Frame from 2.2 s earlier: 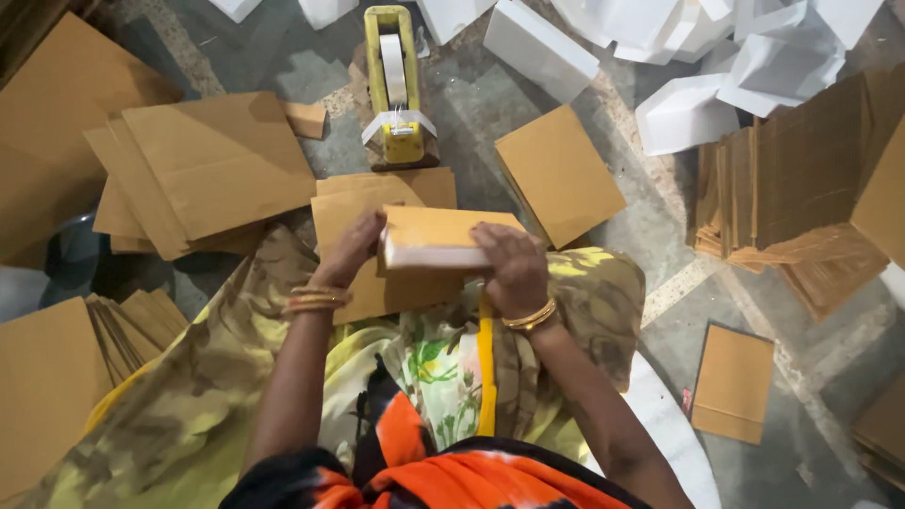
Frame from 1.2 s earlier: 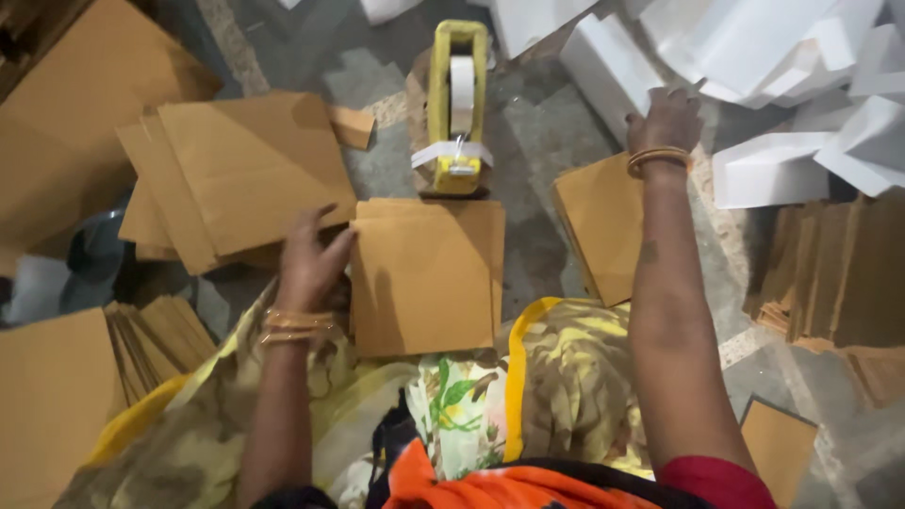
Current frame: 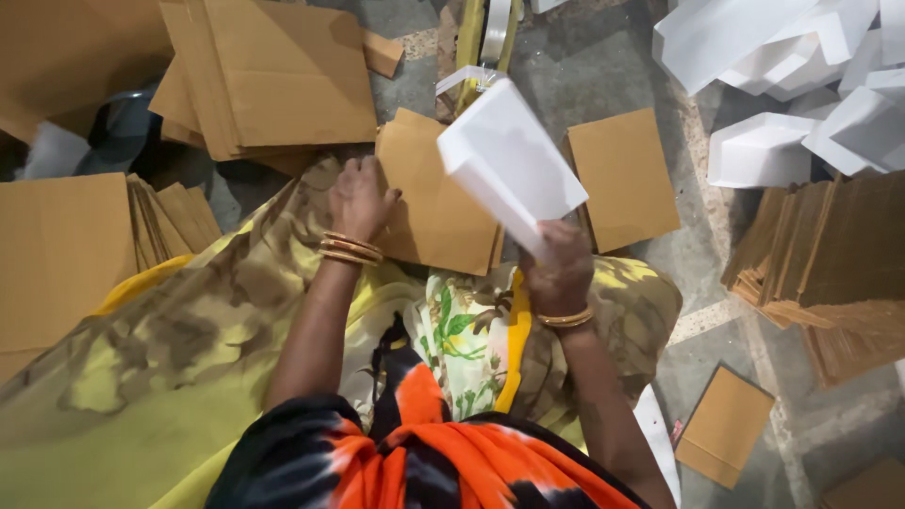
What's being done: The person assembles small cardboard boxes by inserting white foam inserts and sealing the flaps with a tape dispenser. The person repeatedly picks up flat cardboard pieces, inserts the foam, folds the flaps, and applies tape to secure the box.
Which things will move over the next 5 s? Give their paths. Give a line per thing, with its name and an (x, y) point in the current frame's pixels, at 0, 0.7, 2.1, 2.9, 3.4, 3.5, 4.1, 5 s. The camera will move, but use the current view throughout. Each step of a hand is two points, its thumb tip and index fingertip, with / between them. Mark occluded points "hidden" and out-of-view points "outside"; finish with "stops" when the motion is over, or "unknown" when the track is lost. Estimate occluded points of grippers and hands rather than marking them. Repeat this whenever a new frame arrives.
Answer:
white folded foam insert: (511, 163) (474, 239) (499, 189) (477, 206) (467, 211) (464, 218) (451, 212) (460, 200)
flat brown cardboard piece: (434, 205) (439, 186) (469, 145) hidden hidden hidden hidden hidden
left hand: (397, 193)/(374, 168) (389, 196)/(374, 184) (490, 206)/(452, 165) (447, 207)/(456, 166) (466, 209)/(466, 174) (465, 210)/(468, 175) (460, 209)/(464, 170) (465, 201)/(452, 168)
right hand: (523, 247)/(542, 230) (497, 272)/(495, 227) (477, 256)/(485, 207) (512, 204)/(539, 157) (489, 203)/(508, 171) (487, 209)/(508, 175) (478, 206)/(497, 187) (538, 162)/(534, 137)

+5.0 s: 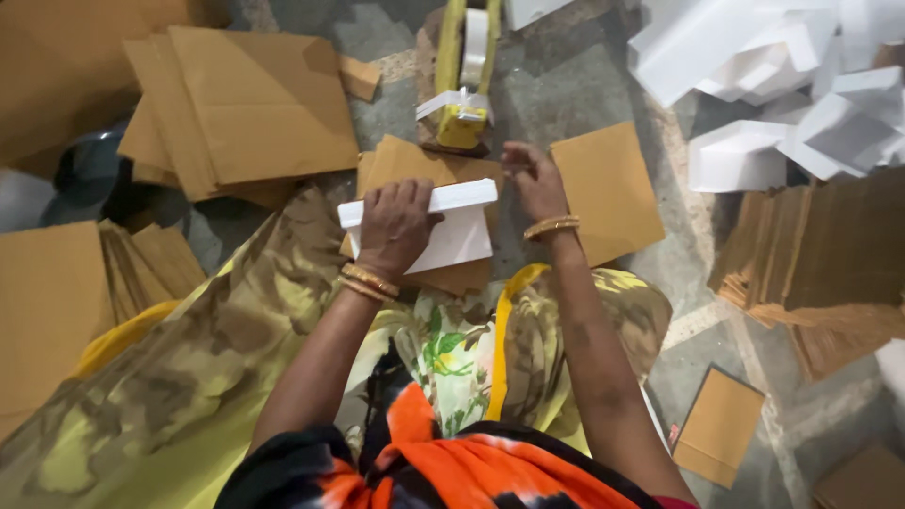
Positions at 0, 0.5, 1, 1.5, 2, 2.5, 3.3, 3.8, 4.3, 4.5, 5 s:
white folded foam insert: (436, 221) (437, 218) (438, 217) (436, 219) (446, 202) (440, 203) (430, 200) (434, 183) (430, 188) (434, 182) (431, 178)
flat brown cardboard piece: (608, 192) (609, 169) (622, 170) (596, 148) (424, 251) (445, 251) (439, 242) (437, 230) stops
left hand: (443, 218)/(427, 187) (445, 214)/(427, 185) (444, 212)/(426, 184) (443, 210)/(434, 181) (448, 214)/(438, 189) (433, 215)/(425, 197) (395, 223)/(368, 180) (397, 197)/(391, 176) (419, 189)/(420, 173) (418, 186)/(420, 170) (419, 182)/(418, 165)
right hand: (514, 172)/(508, 148) (570, 204)/(630, 153) (599, 199)/(612, 176) (594, 212)/(597, 180) (449, 295)/(421, 255) (470, 244)/(482, 223) (466, 213)/(484, 172) (472, 201)/(486, 171) (501, 116)/(491, 113) (475, 102)/(475, 112) (482, 209)/(481, 202)

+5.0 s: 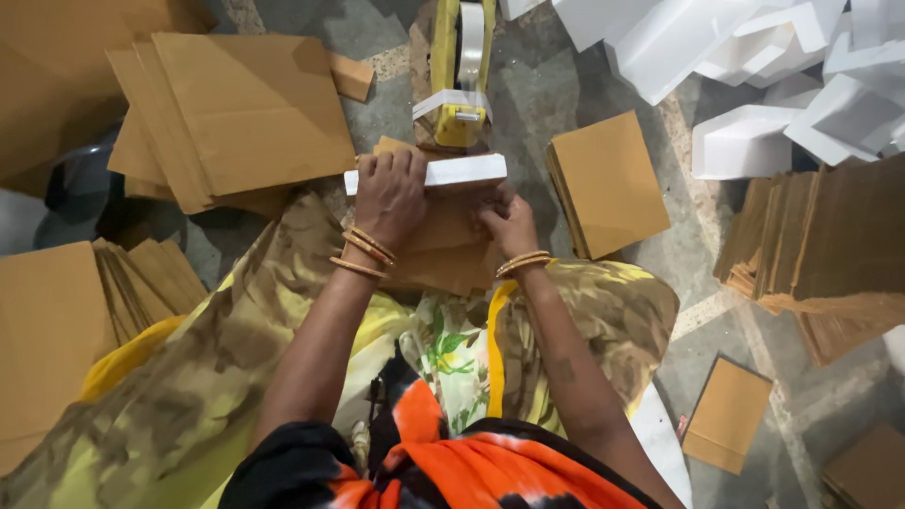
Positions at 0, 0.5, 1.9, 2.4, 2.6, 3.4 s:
white folded foam insert: (430, 174) (432, 175) (439, 198) (440, 185) (457, 191) (495, 174)
flat brown cardboard piece: (438, 222) (440, 219) (440, 235) (441, 226) (458, 232) (491, 214)
left hand: (418, 178)/(417, 160) (427, 189)/(422, 161) (431, 211)/(437, 181) (408, 196)/(417, 173) (400, 195)/(410, 168) (430, 184)/(435, 159)
right hand: (481, 205)/(480, 199) (500, 193)/(503, 152) (479, 185)/(476, 158) (506, 215)/(491, 176) (519, 200)/(502, 161) (449, 213)/(447, 207)

